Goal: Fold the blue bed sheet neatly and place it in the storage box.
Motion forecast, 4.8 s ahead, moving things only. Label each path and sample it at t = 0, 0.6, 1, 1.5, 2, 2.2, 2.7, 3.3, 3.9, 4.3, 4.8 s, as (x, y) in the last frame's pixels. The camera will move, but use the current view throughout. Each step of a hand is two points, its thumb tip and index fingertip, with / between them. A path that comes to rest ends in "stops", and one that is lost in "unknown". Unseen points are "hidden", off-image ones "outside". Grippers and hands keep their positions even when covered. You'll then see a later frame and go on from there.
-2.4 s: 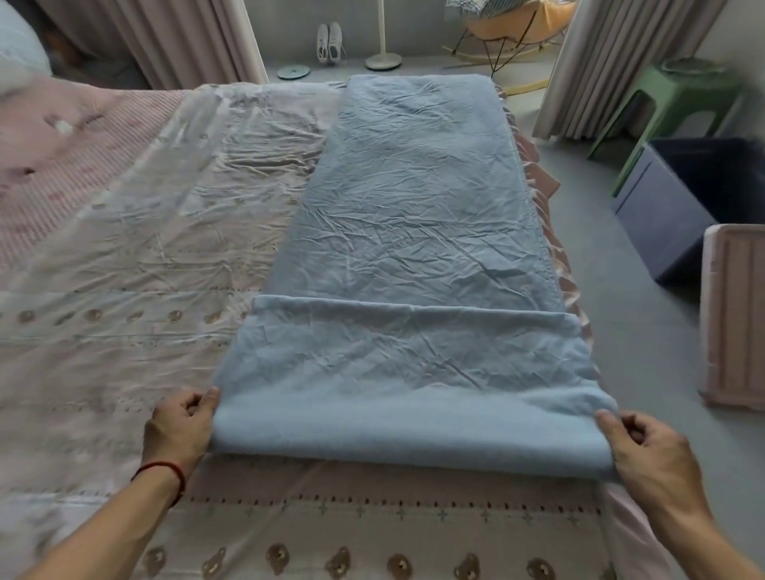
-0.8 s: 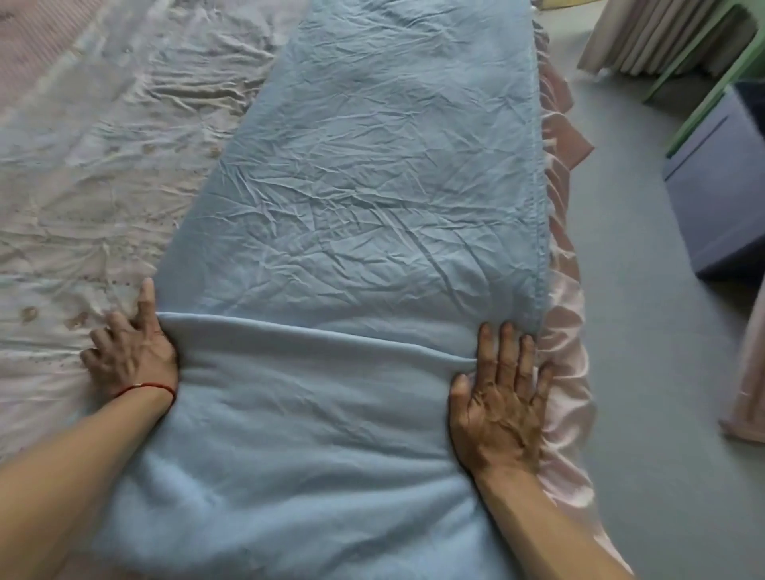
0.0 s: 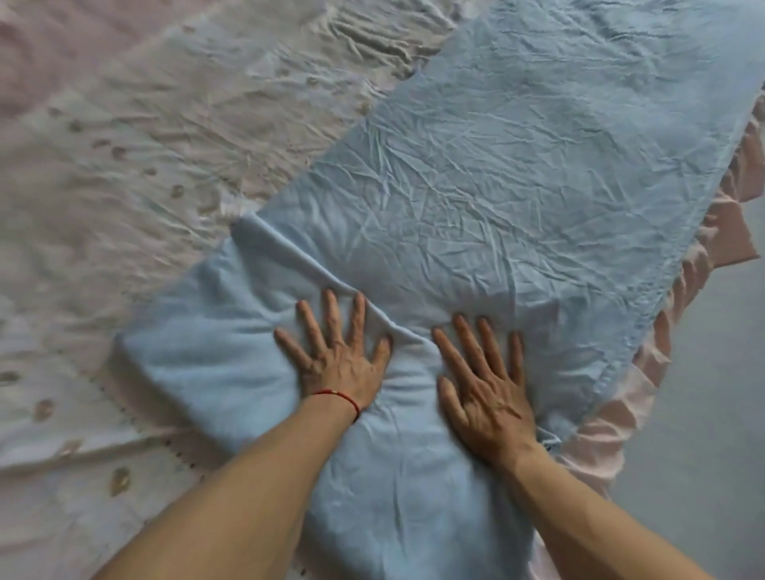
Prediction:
light blue bed sheet: (460, 257) (456, 255) (482, 272) (603, 170) (580, 139) (570, 135) (503, 159) (497, 181) (503, 194) (543, 157) (581, 129)
left hand: (383, 334)/(351, 293) (367, 354)/(333, 326) (279, 481)/(281, 498) (444, 225)/(387, 206) (506, 257)/(475, 245) (450, 263)/(421, 236) (294, 189)/(266, 212) (305, 197)/(274, 210) (330, 195)/(288, 211) (501, 292)/(470, 328) (455, 287)/(471, 318)
right hand: (444, 382)/(443, 331) (450, 396)/(440, 340) (456, 425)/(424, 380) (508, 256)/(475, 290) (615, 231)/(608, 230) (622, 236)/(601, 239) (432, 144)/(441, 154) (403, 160)/(389, 131) (446, 206)/(427, 167) (512, 216)/(484, 190) (606, 242)/(587, 215)

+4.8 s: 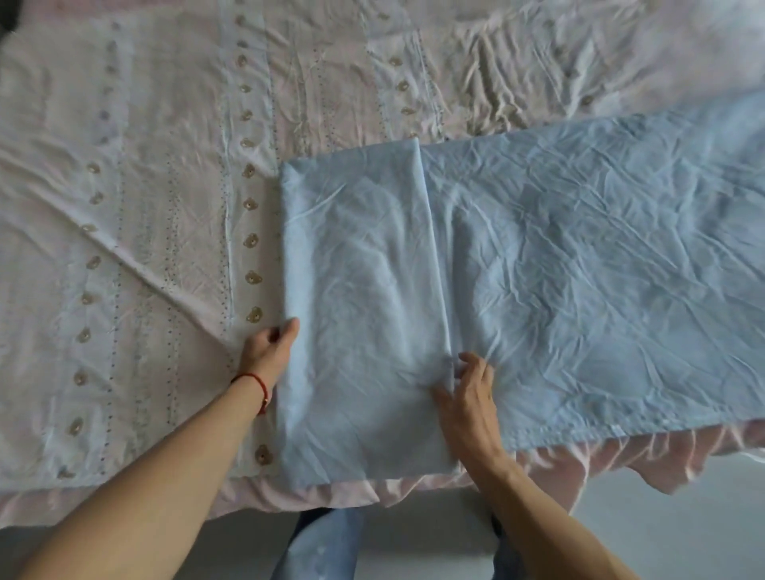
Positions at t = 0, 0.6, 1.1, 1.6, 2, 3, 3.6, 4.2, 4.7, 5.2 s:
light blue bed sheet: (514, 293) (569, 285) (684, 281) (666, 281) (624, 262) (601, 216) (625, 215) (622, 237) (645, 230) (649, 244)
left hand: (299, 318)/(296, 345) (411, 207)/(404, 206) (601, 319)/(592, 314) (497, 256)/(494, 243) (475, 136)/(464, 122) (489, 158)/(477, 149) (487, 158)/(475, 152) (488, 156)/(476, 148) (627, 247)/(579, 204) (631, 277)/(598, 239)
right hand: (438, 387)/(454, 358) (473, 323)/(463, 321) (663, 322)/(621, 341) (635, 339)/(644, 344) (603, 181)/(597, 218) (557, 111)/(577, 129) (547, 165)/(568, 131) (544, 163)/(559, 133) (584, 130)/(587, 161) (565, 197)/(555, 163)

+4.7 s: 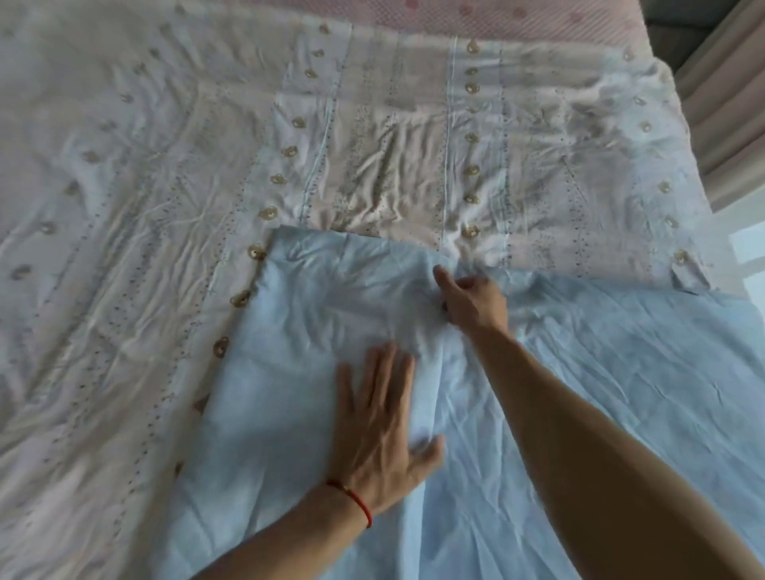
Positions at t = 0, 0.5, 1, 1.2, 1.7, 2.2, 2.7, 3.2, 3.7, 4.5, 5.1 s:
light blue bed sheet: (466, 419) (463, 436) (464, 484) (478, 496) (497, 515) outside (651, 556) (619, 524) (579, 457) (608, 475) (636, 505)
left hand: (434, 435)/(402, 359) (426, 477)/(414, 409) (190, 534)/(176, 528) (181, 568)/(176, 573) (214, 497)/(197, 516) outside/(519, 531) outside/(577, 541) (502, 398)/(502, 357) (490, 278)/(473, 280) (515, 245)/(493, 252) (532, 283)/(579, 269)
right hand: (444, 269)/(444, 304) (394, 343)/(401, 297) (365, 533)/(395, 478) outside/(426, 554) outside/(397, 516) (545, 579)/(493, 564) outside (692, 558)/outside (658, 366)/(664, 374) (551, 475)/(586, 439) outside/(473, 554)

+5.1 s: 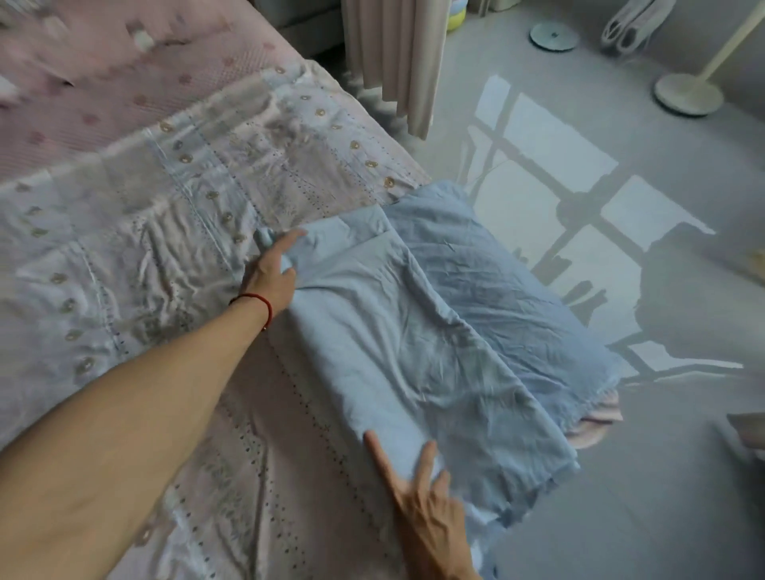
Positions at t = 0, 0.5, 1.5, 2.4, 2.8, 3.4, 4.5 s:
light blue bed sheet: (436, 341) (579, 268) outside outside (92, 296) (251, 425) (257, 380)
left hand: (290, 271)/(309, 243) (271, 91)/(306, 103) unknown
right hand: (421, 500)/(375, 446) outside unknown

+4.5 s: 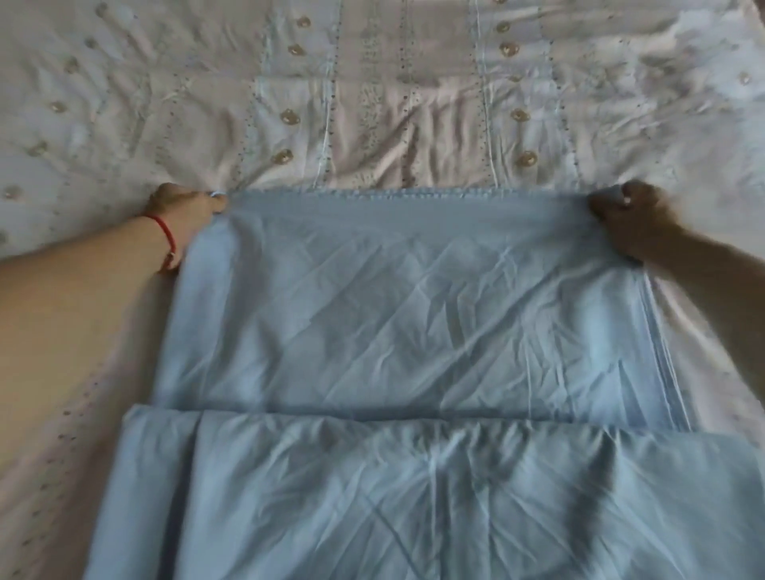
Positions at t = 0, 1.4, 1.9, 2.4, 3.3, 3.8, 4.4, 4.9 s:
light blue bed sheet: (424, 401) (449, 490) outside (440, 461) (426, 398) (403, 402) (268, 402) (262, 411)
left hand: (232, 198)/(222, 206) outside outside outside/(19, 332) (198, 312)/(157, 285) (451, 374)/(441, 308) (156, 319)/(223, 364) (151, 383)/(139, 361)
right hand: (593, 194)/(600, 204) outside outside outside (609, 335)/(654, 370) (684, 436)/(659, 414) (198, 445)/(212, 378) (257, 365)/(284, 284)

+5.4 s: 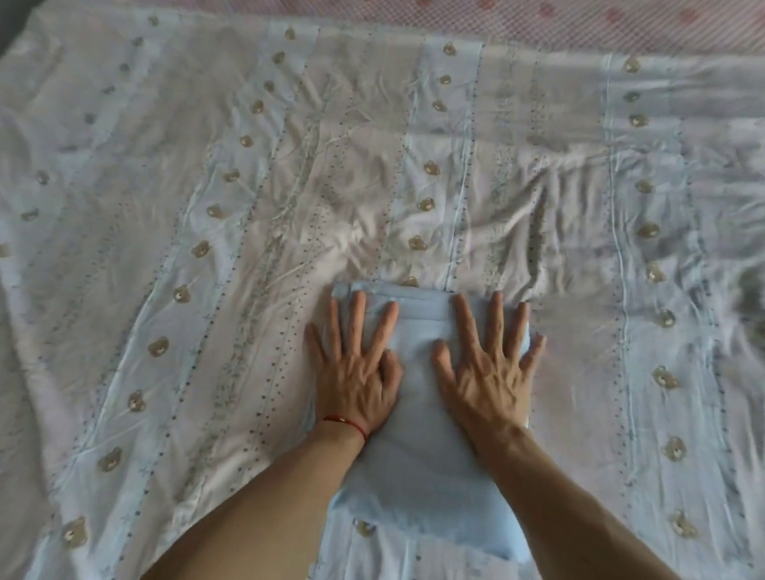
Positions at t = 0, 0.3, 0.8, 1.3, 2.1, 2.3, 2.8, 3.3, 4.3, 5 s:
light blue bed sheet: (428, 413) (422, 401) (423, 408) (425, 442) hidden hidden hidden hidden outside outside
left hand: (388, 357)/(386, 307) (388, 349)/(386, 301) (388, 355)/(381, 306) (366, 436)/(318, 394) unknown
right hand: (443, 345)/(469, 297) (435, 340)/(463, 296) (440, 469)/(468, 406) (484, 463)/(495, 449) unknown

